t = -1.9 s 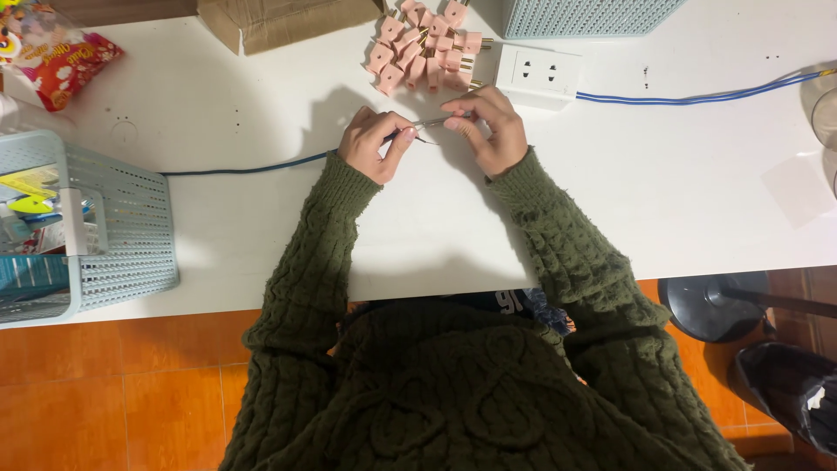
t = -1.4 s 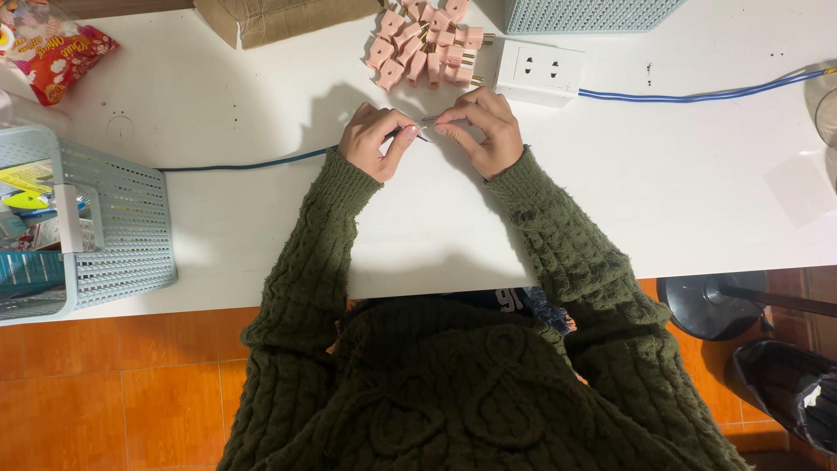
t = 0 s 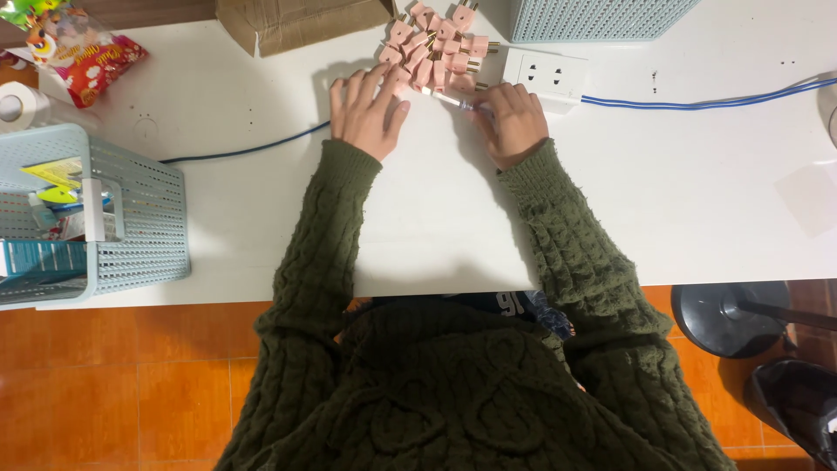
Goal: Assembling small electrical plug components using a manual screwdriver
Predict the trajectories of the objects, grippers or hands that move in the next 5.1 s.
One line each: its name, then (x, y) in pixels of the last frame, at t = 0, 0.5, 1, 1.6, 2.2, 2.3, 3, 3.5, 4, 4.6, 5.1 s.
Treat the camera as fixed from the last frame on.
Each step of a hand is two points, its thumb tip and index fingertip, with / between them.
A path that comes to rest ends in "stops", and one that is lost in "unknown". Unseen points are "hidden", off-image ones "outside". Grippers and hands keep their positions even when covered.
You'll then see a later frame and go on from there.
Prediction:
clear-handled screwdriver: (464, 103) (505, 79) (469, 69) (428, 25) (365, 57) (361, 71) (383, 145) (400, 169) (407, 173) (414, 178) (409, 179)
pink two-pin plug body: (399, 81) (419, 126) (440, 143) (438, 148) (434, 160) (435, 159) (444, 158) (442, 158) (439, 160) (438, 164) (446, 162)
left hand: (402, 101)/(394, 72) (415, 139)/(416, 117) (430, 138)/(444, 130) (444, 158)/(442, 137) (450, 167)/(442, 150) (450, 168)/(441, 153) (449, 175)/(433, 157) stops
right hand: (472, 108)/(474, 107) (485, 93)/(497, 88) (477, 107)/(489, 64) (467, 116)/(470, 89) (431, 142)/(432, 112) (427, 139)/(427, 114) (442, 142)/(431, 119) stops

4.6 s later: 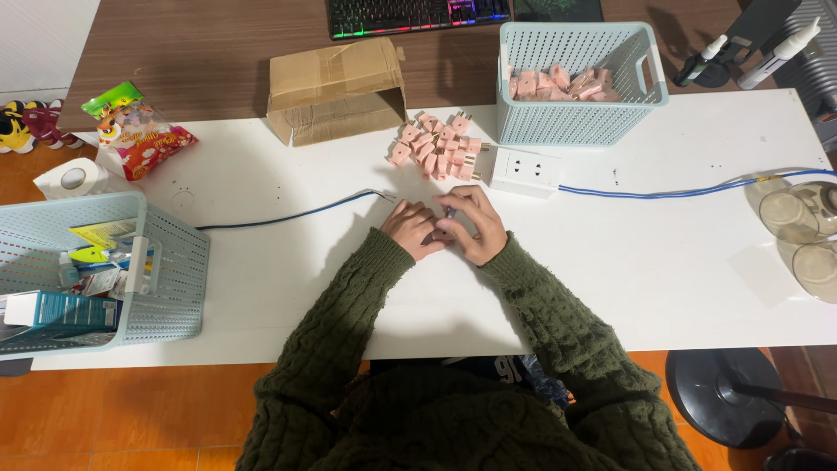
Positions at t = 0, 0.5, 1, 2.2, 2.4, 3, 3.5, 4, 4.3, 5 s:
clear-handled screwdriver: (447, 215) (449, 213) (448, 211) (446, 214) (451, 210) (448, 212) (468, 197) (492, 217) (489, 234) (462, 224)
pink two-pin plug body: (438, 234) (445, 233) (443, 234) (441, 236) (449, 233) (442, 235) (445, 227) (433, 212) (405, 189) (398, 183)
left hand: (449, 239)/(437, 227) (450, 242)/(436, 230) (450, 242)/(437, 229) (450, 241)/(436, 229) (452, 240)/(439, 229) (452, 241)/(438, 228) (451, 235)/(440, 227) (427, 197)/(434, 188) (390, 176)/(399, 166) (381, 170)/(390, 161)
right hand: (442, 218)/(439, 196) (445, 216)/(439, 196) (445, 215)/(440, 192) (440, 218)/(438, 196) (449, 209)/(440, 186) (441, 214)/(439, 191) (473, 194)/(471, 170) (466, 207)/(465, 199) (449, 239)/(440, 233) (438, 221)/(421, 212)

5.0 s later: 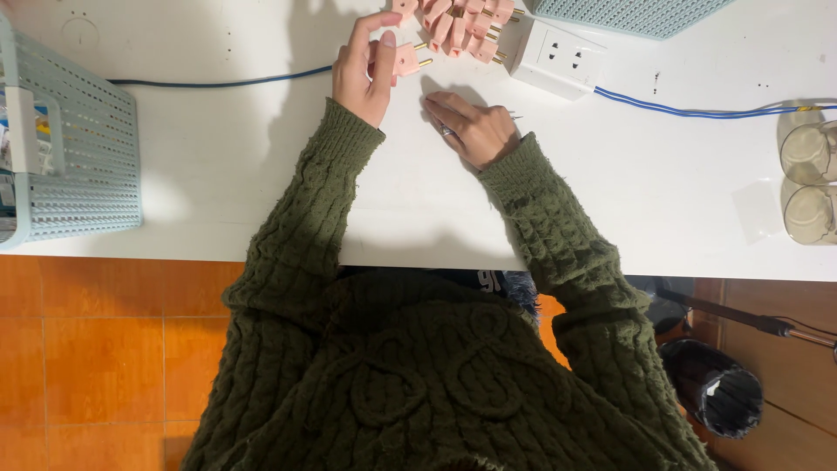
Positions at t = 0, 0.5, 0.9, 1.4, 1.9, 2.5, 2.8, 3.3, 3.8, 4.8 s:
clear-handled screwdriver: (473, 126) (497, 127) (487, 138) (518, 108) (519, 74) (484, 101) (484, 104) (490, 105) (524, 67) (492, 78)
pink two-pin plug body: (404, 59) (439, 119) (436, 140) stops
pink plug cover: hidden hidden (439, 136) (476, 103) (478, 106) (478, 106) (478, 106) (478, 106) (478, 106) hidden
left hand: (387, 37)/(399, 23) (442, 100)/(453, 87) (421, 72)/(422, 62) (443, 147)/(440, 120) (446, 153)/(438, 137) (451, 145)/(437, 131) (451, 145)/(437, 132) (454, 146)/(437, 133) (449, 118)/(444, 88) (359, 59)/(359, 60)
right hand: (444, 117)/(425, 102) (439, 136)/(446, 107) (439, 154)/(448, 128) (472, 114)/(482, 90) (505, 85)/(515, 52) (483, 103)/(485, 73) (490, 104)/(488, 68) (483, 110)/(481, 80) (525, 66)/(542, 59) (465, 108)/(475, 102)

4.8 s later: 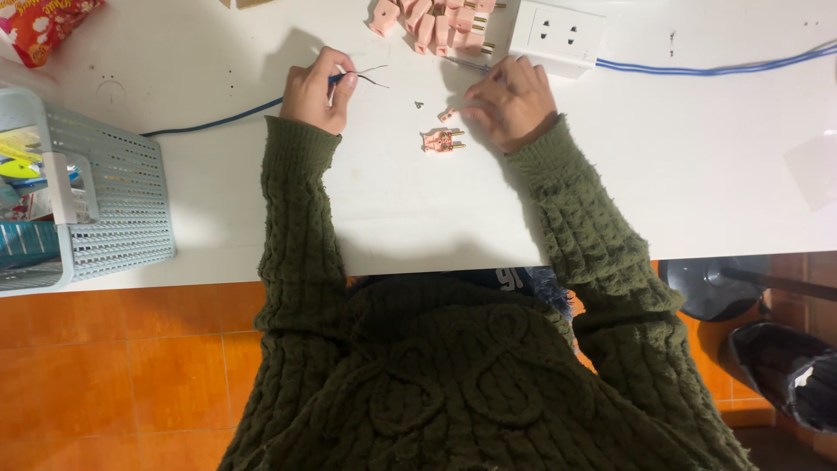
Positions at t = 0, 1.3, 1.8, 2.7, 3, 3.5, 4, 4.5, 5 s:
blue cable with stripped ends: (259, 110) (290, 136) (290, 140) (294, 143) (286, 140) (287, 135) stops
brass plug pin: (455, 132) (453, 128) (449, 123) (451, 117) (450, 111) (450, 113) (448, 115) (444, 127) (445, 131)
left hand: (347, 75)/(348, 75) (427, 141)/(422, 135) (436, 129)/(434, 122) (431, 155)/(427, 133) (414, 112)/(414, 125) (422, 114)/(414, 128) (425, 119)/(417, 133) (430, 158)/(432, 113) (424, 152)/(429, 132)
right hand: (462, 104)/(471, 96) (448, 133)/(454, 122) (449, 130)/(454, 119) (447, 121)/(452, 115) (448, 115)/(454, 109) (443, 113)/(451, 109) (440, 117)/(447, 111) (440, 131)/(447, 128) (445, 133)/(445, 131)

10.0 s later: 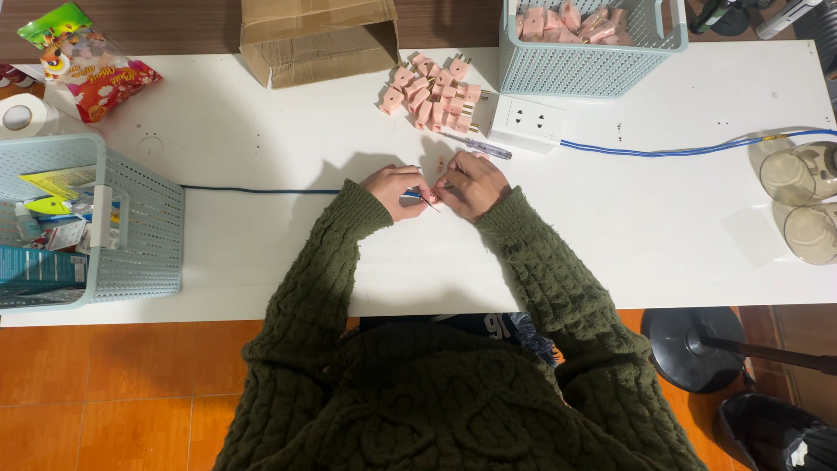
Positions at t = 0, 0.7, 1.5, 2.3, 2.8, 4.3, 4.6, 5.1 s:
left hand: (425, 208)/(424, 200) (426, 204)/(424, 195) (431, 185)/(425, 187) (428, 206)/(429, 196) (431, 196)/(424, 195) (423, 200)/(427, 193) (421, 198)/(428, 193) (424, 196)/(435, 187)
right hand: (437, 190)/(443, 185) (447, 190)/(453, 184) (444, 194)/(446, 187) (442, 196)/(441, 187) (446, 199)/(447, 190) (437, 197)/(429, 195) (439, 198)/(437, 198) (443, 199)/(437, 197)

